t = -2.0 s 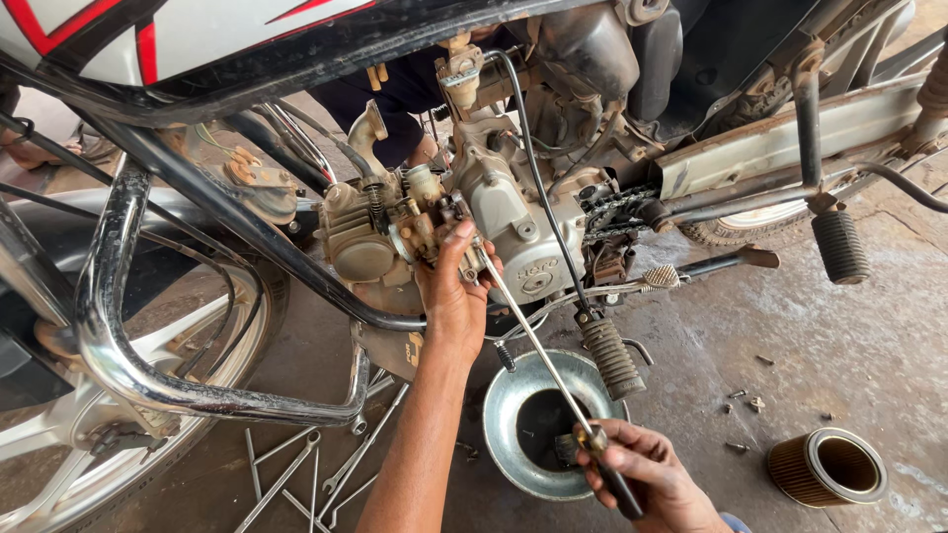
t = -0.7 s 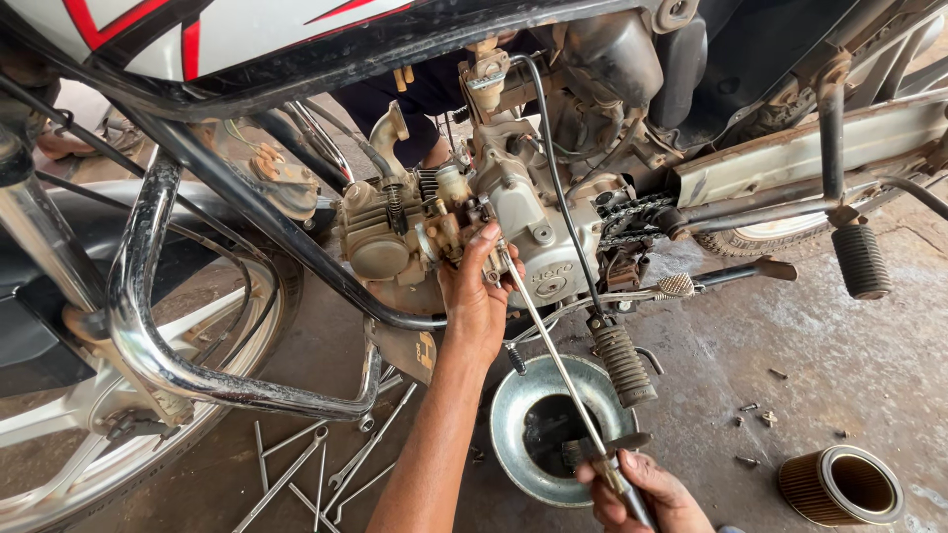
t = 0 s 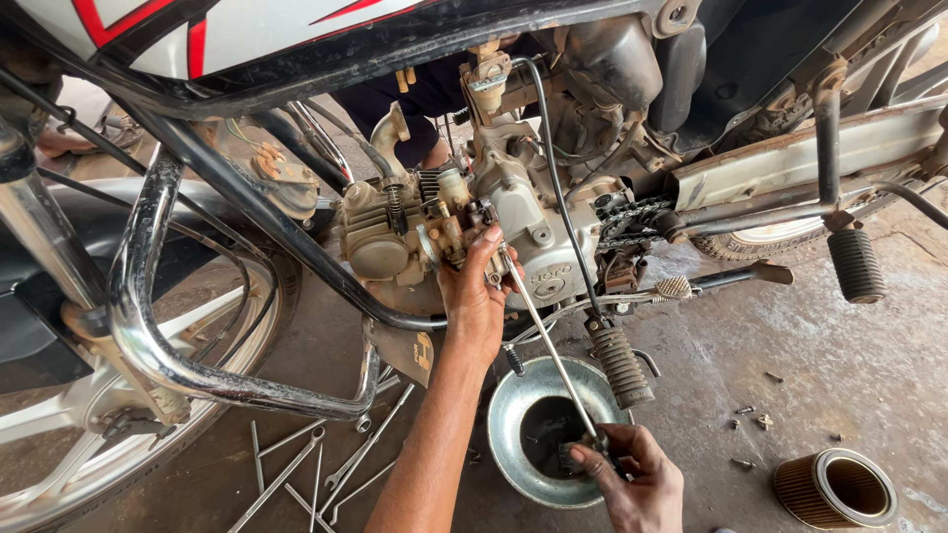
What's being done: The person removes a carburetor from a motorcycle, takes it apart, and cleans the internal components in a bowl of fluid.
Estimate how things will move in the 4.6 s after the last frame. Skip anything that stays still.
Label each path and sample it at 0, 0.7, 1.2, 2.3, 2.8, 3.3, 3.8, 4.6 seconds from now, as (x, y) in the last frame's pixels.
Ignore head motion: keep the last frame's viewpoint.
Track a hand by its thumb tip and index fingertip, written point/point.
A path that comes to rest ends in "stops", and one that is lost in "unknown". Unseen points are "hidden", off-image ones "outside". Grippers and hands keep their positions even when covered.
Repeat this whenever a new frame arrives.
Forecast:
long screwdriver with dark handle: (575, 397) (568, 386) (570, 409) (553, 411) (545, 415) (542, 418) (560, 418) (571, 280)
carburetor body with white float: (456, 225) (473, 229) (481, 236) (471, 242) stops
left hand: (494, 234)/(483, 228) (513, 242)/(506, 235) (526, 251)/(516, 244) (512, 259)/(505, 253) (508, 260)/(503, 257) (504, 263)/(499, 257) (504, 264)/(500, 261) (511, 266)/(500, 249)
right hand: (580, 454)/(597, 436) (564, 453)/(579, 428) (559, 435)/(568, 434) (545, 436)/(560, 440) (542, 444)/(538, 441) (543, 441)/(529, 437) (548, 451)/(564, 445) (523, 291)/(519, 288)

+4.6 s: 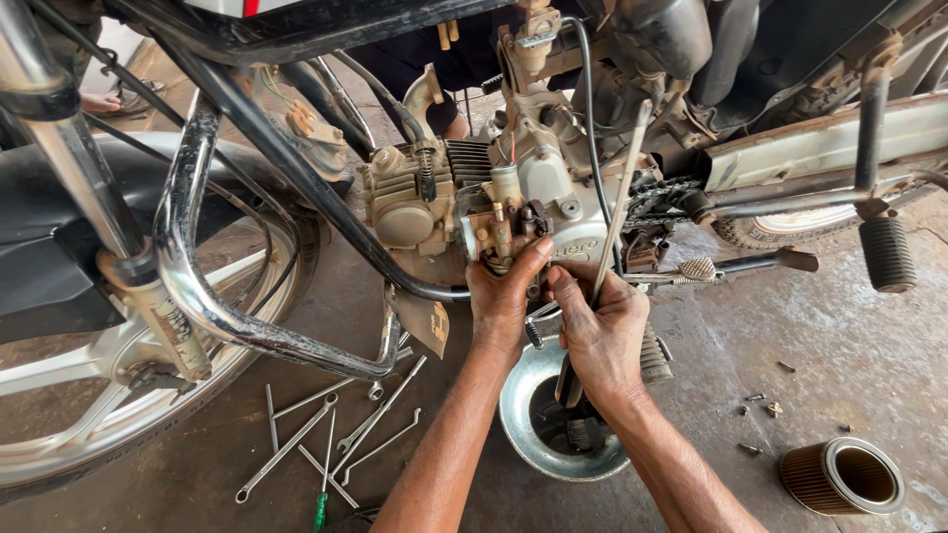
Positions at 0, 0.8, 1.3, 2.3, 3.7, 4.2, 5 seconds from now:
long screwdriver with dark handle: (604, 264) (618, 272) (595, 316) (596, 463) (397, 408) (375, 416) (339, 429)
carburetor body with white float: (502, 228) (503, 230) (506, 241) (528, 256) (553, 237) (544, 252) (500, 262)
left hand: (543, 248)/(531, 231) (545, 250)/(536, 240) (558, 263)/(546, 251) (568, 288)/(561, 283) (567, 281)/(562, 228) (596, 314)/(570, 267) (556, 315)/(531, 274)
right hand: (554, 273)/(549, 270) (555, 280)/(551, 273) (586, 284)/(577, 288) (570, 439)/(572, 448) (421, 415)/(419, 403) (664, 317)/(655, 304) (545, 391)/(535, 391)

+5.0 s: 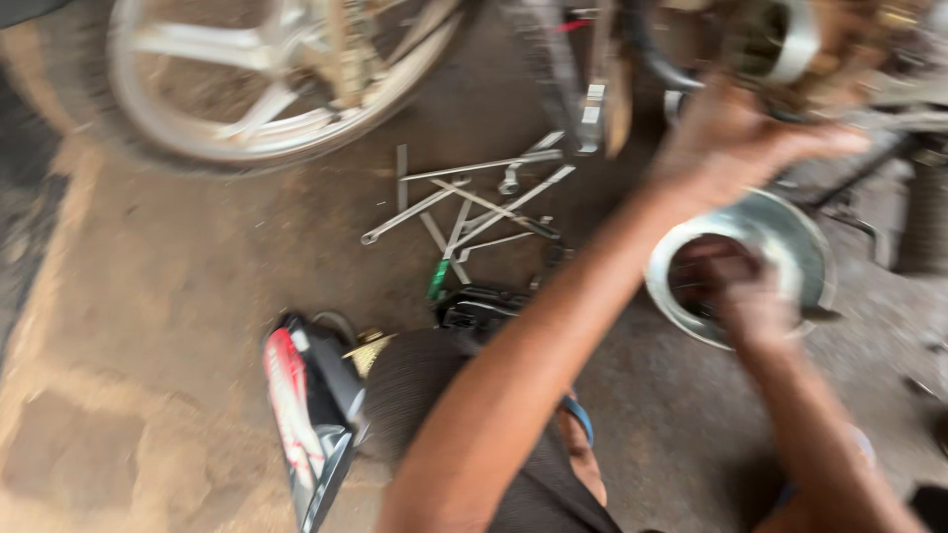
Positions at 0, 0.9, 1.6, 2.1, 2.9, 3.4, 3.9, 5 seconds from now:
carburetor body with white float: (807, 44) hidden outside outside (868, 380) (860, 380) (863, 383) (893, 358)
small metal carburetor float bowl: hidden hidden (662, 270) (782, 203) (751, 235) (741, 254) (738, 260) (698, 271)
dark cleaning brush: (807, 312) (807, 312) (807, 312) (807, 312) (807, 312) (807, 312) (807, 312) (814, 292)
left hand: (865, 147)/(840, 81) (742, 220)/(689, 151) (721, 309)/(659, 238) (827, 257)/(789, 170) (778, 276)/(756, 212) (766, 297)/(750, 233) (762, 303)/(746, 240) (715, 305)/(709, 250)
right hand: (711, 260)/(697, 257) (665, 230)/(665, 189) outside/(943, 95) outside (880, 375)/(828, 386) (871, 382)/(834, 383) (886, 405)/(851, 400) (750, 295)/(740, 299)

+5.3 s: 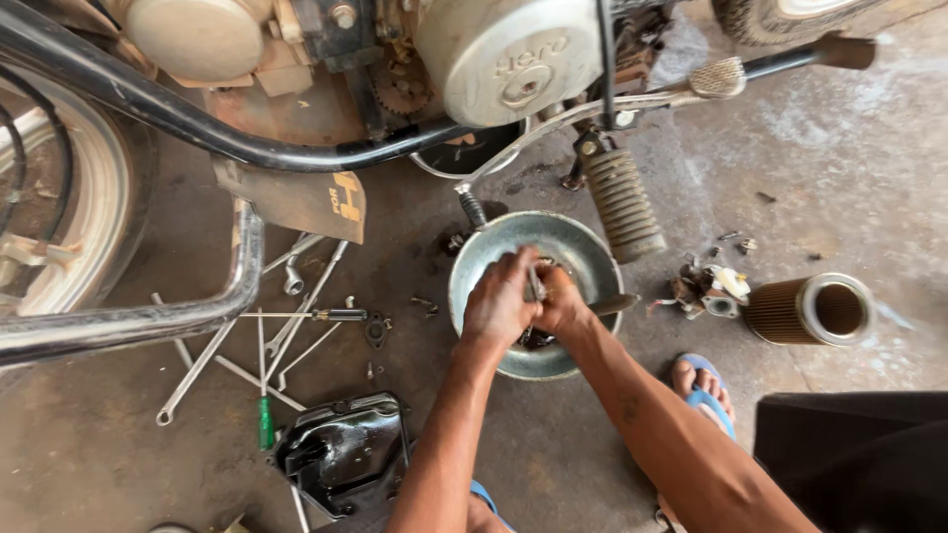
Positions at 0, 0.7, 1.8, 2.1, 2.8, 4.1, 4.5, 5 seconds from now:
small metal carburetor float bowl: (530, 284) (504, 290) (490, 265) (491, 264) (493, 265) (491, 272) stops
dark cleaning brush: (600, 308) (582, 310) (582, 282) (570, 283) (565, 236) (553, 244) (533, 263) (535, 268)
left hand: (538, 312)/(533, 256) (495, 269)/(512, 285) (473, 249)/(488, 248) (478, 251)/(486, 249) (476, 248)/(485, 251) (474, 254)/(479, 257) (475, 262)/(491, 264) (472, 267)/(483, 263)
right hand: (531, 260)/(517, 262) (550, 306)/(555, 319) (566, 280)/(568, 276) (544, 287)/(537, 274) (549, 241)/(539, 235) (535, 245)/(533, 248) (527, 259)/(523, 257) (533, 267)/(529, 265)

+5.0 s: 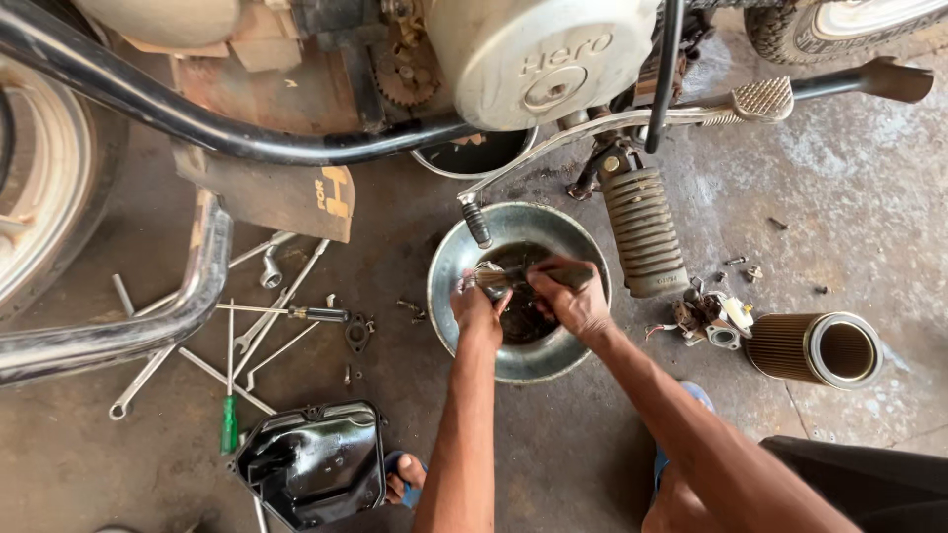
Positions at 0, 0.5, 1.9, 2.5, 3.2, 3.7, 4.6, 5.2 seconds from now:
dark cleaning brush: (533, 277) (568, 258) (540, 289) (538, 291) (565, 295) (544, 277) (541, 319) (537, 283)
left hand: (467, 271)/(478, 268) (482, 263)/(486, 267) (475, 264)/(480, 266) (472, 266)/(479, 271) (513, 301)/(497, 280) (504, 314)/(498, 299) (471, 274)/(482, 275) (474, 290)/(483, 280)
right hand: (533, 278)/(529, 275) (563, 256)/(556, 260) (535, 289)/(531, 287) (534, 291)/(529, 288) (543, 302)/(542, 300) (533, 281)/(526, 280) (536, 326)/(531, 314) (538, 284)/(531, 284)

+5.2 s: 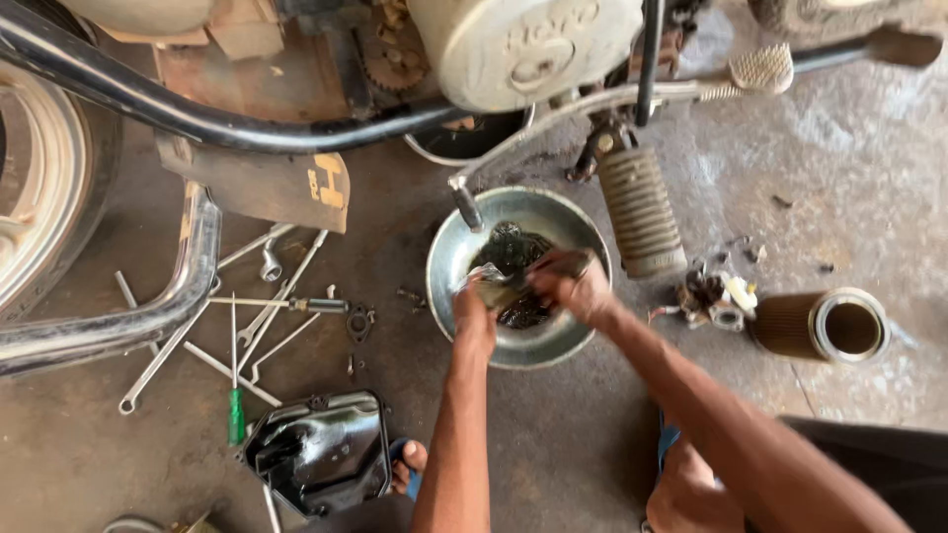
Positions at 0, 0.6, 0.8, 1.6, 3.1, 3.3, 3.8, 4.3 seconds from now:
small metal carburetor float bowl: (487, 281) (485, 293) (487, 297) (491, 295) (497, 291) (504, 298) (495, 288) (498, 290)
dark cleaning brush: (536, 275) (540, 275) (552, 262) (559, 270) (554, 247) (558, 261) (549, 310) (565, 257)
left hand: (474, 283)/(484, 273) (481, 280)/(489, 284) (480, 281)/(481, 287) (475, 275)/(478, 284) (481, 273)/(482, 286) (486, 278)/(497, 278) (482, 263)/(491, 266) (478, 280)/(486, 273)
right hand: (538, 277)/(531, 276) (545, 275)/(536, 275) (554, 262)/(546, 265) (544, 281)/(539, 275) (548, 251)/(543, 252) (537, 267)/(538, 271) (533, 320)/(534, 302) (551, 262)/(541, 265)

